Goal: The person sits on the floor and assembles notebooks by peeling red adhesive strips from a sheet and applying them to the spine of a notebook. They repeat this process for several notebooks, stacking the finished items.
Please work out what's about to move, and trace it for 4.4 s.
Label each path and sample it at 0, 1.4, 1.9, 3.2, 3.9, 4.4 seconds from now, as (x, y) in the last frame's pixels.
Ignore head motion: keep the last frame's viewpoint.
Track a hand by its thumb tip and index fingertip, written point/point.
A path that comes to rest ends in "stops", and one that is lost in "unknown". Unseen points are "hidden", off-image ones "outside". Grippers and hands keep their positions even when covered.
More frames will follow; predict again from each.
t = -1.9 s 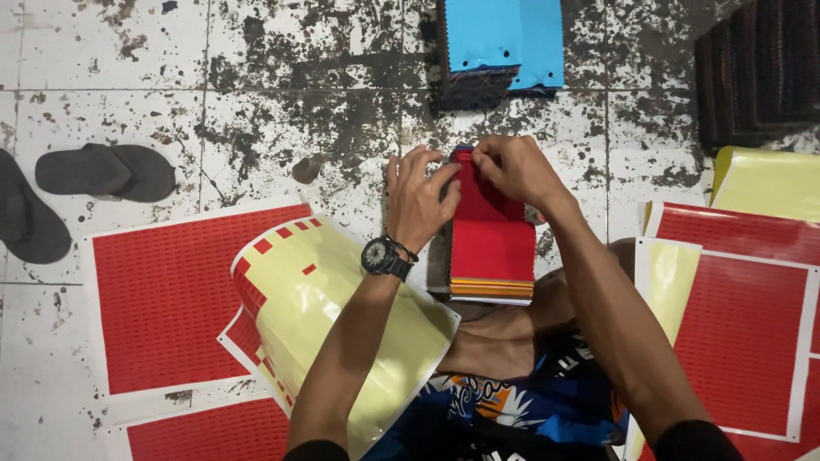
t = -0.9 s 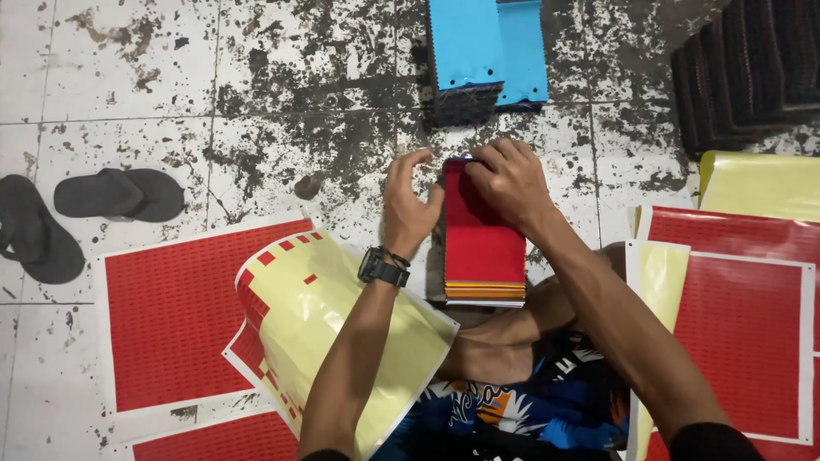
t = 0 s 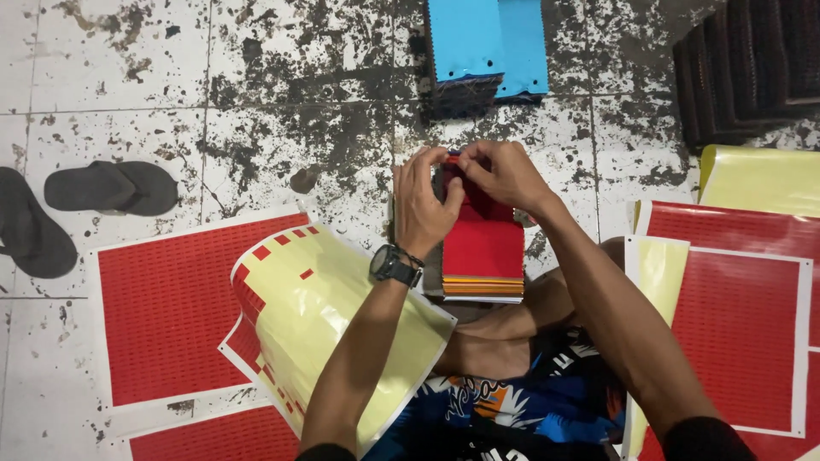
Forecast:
left hand: (456, 182)/(445, 151) (443, 186)/(445, 171) (443, 185)/(447, 168) (429, 171)/(432, 140) (443, 179)/(438, 176) (442, 185)/(449, 170)
right hand: (462, 169)/(461, 167) (467, 163)/(465, 163) (457, 168)/(456, 166) (465, 195)/(464, 181) (461, 173)/(460, 172) (458, 169)/(464, 172)

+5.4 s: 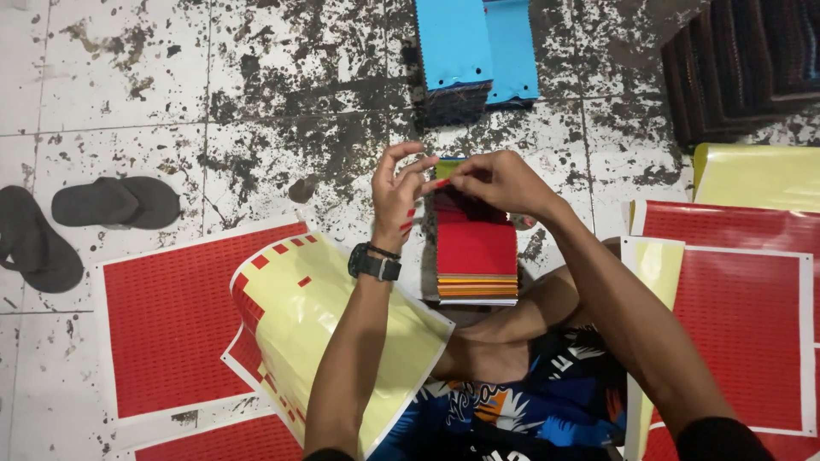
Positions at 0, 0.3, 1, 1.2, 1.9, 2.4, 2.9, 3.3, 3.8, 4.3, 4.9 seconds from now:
small red sticker: hidden hidden hidden hidden hidden (440, 199) (455, 175) (444, 169) hidden hidden hidden
left hand: (418, 177)/(419, 147) (436, 171)/(437, 144) (436, 187)/(435, 183) (435, 188)/(440, 177) (428, 178)/(431, 161) (448, 141)/(455, 131) (425, 153)/(422, 149) (442, 185)/(435, 178) (438, 187)/(443, 175) (423, 165)/(421, 153) (430, 143)/(430, 136)
right hand: (456, 188)/(452, 183) (454, 182)/(455, 182) (455, 171)/(454, 172) (454, 175)/(454, 175) (460, 161)/(470, 170) (450, 202)/(443, 200) (460, 182)/(456, 181) (453, 173)/(453, 174) (461, 175)/(473, 164) (467, 176)/(470, 180) (451, 202)/(448, 202)

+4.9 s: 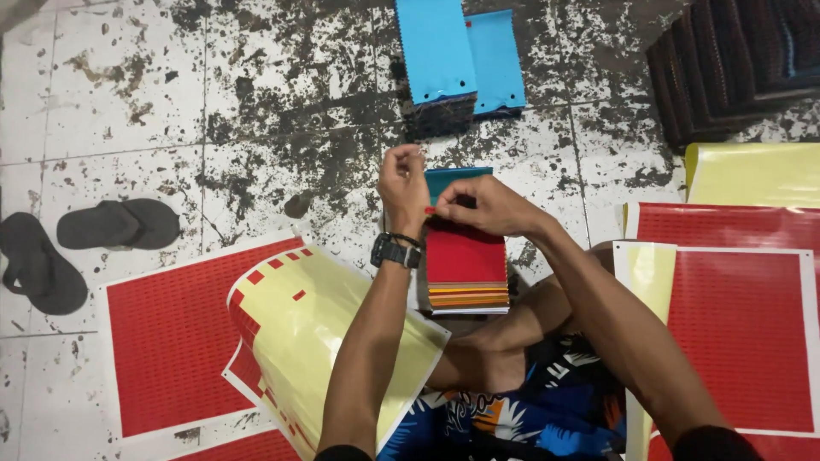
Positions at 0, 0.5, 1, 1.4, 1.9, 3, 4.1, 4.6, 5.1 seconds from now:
small red sticker: (429, 210) (434, 181) hidden hidden hidden hidden hidden hidden hidden
left hand: (417, 155)/(418, 149) (428, 194)/(426, 188) (428, 196)/(434, 186) (413, 186)/(417, 175) (410, 147)/(437, 134) (430, 200)/(434, 189) (420, 188)/(437, 186) (414, 180)/(429, 187) (413, 182)/(432, 191)
right hand: (440, 213)/(437, 213) (442, 185)/(444, 187) (449, 182)/(455, 168) (458, 179)/(466, 182) (441, 220)/(434, 215) (442, 189)/(446, 186) (466, 224)/(443, 178) (459, 192)/(450, 163) (467, 198)/(457, 186)

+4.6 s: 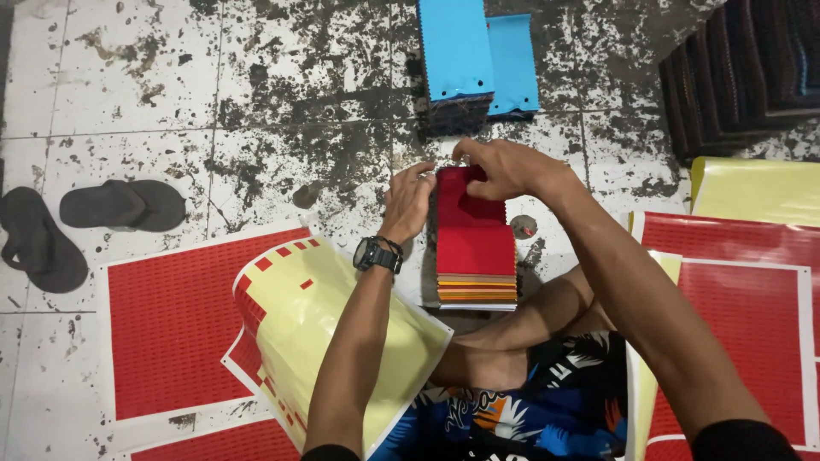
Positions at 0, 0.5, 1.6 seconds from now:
left hand: (427, 176)/(439, 184) (426, 178)/(444, 188) (452, 219)/(455, 191)
right hand: (471, 190)/(464, 161) (479, 196)/(469, 184) (474, 288)/(472, 273)

